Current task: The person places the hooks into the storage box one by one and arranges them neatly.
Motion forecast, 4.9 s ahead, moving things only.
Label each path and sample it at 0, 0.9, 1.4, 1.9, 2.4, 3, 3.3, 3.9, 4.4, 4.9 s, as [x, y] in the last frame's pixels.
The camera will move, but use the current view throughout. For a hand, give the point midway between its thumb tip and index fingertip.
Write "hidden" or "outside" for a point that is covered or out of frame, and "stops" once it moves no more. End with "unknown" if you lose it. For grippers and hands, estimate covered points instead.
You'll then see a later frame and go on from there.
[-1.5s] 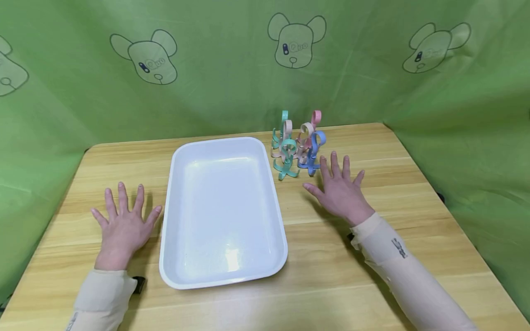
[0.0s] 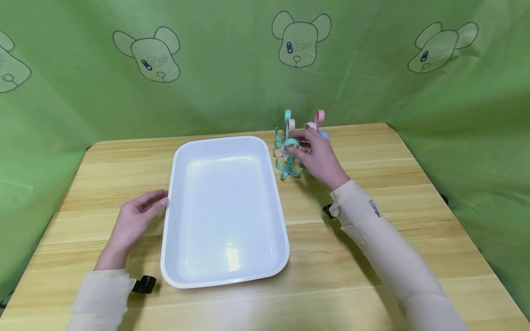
mint green four-prong hook: [290, 161] [289, 165] [293, 161] [293, 153] [277, 150] [247, 155] [236, 155] [219, 158] [211, 161] [207, 164]
right hand: [302, 143] [299, 146] [303, 143] [302, 134] [284, 128] [253, 134] [240, 135] [222, 138] [215, 143] [215, 146]

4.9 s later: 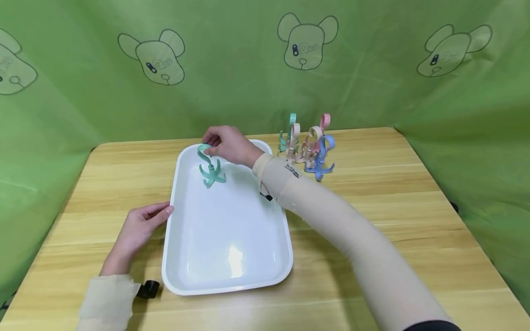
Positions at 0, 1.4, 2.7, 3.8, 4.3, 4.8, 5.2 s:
blue four-prong hook: [320, 159] [320, 159] [320, 159] [320, 159] [320, 158] [326, 157] [331, 156]
right hand: [218, 149] [241, 142] [299, 137] [346, 130] [340, 140] [347, 137] [353, 135]

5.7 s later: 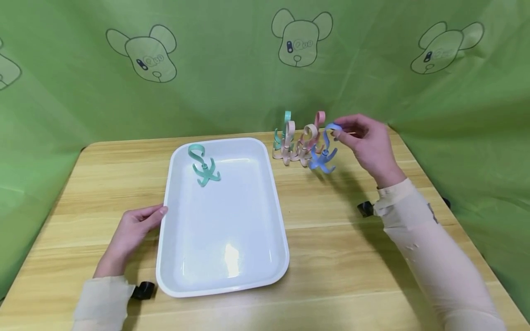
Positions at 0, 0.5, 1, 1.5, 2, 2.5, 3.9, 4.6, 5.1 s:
blue four-prong hook: [325, 152] [309, 148] [290, 150] [276, 147] [259, 146] [249, 151] [241, 161] stops
right hand: [347, 127] [328, 124] [305, 128] [289, 125] [271, 123] [258, 129] [251, 144] [263, 142] [281, 135]

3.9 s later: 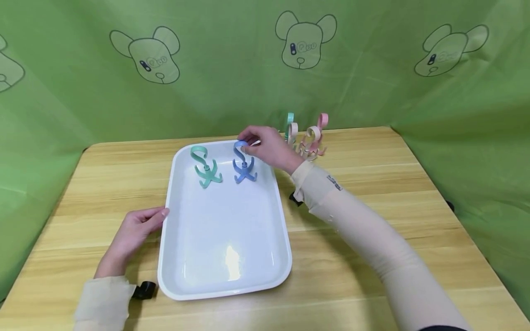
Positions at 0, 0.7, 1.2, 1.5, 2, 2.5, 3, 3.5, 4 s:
right hand: [253, 146] [266, 143] [284, 137] [294, 134] [320, 125] [328, 129] [327, 135] [328, 132] [333, 124]

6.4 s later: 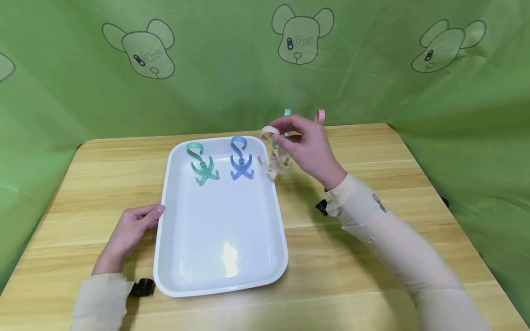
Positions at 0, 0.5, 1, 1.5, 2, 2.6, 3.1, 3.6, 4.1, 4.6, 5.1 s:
beige four-prong hook: [273, 154] [257, 159] [237, 170] [221, 179] [210, 184] [206, 187] stops
right hand: [284, 131] [268, 135] [247, 147] [231, 159] [218, 167] [214, 171] [217, 172] [227, 164] [249, 151] [281, 127] [309, 115]

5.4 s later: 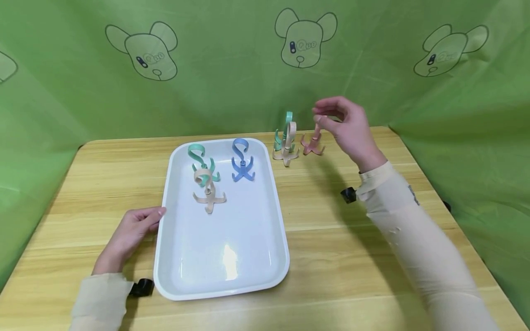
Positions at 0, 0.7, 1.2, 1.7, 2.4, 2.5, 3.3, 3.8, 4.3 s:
pink four-prong hook: [316, 136] [316, 136] [316, 136] [315, 134] [319, 135] [320, 135] [323, 136] [316, 139] [304, 146]
right hand: [327, 112] [344, 111] [339, 113] [334, 118] [336, 119] [337, 119] [343, 116] [339, 122] [331, 130]

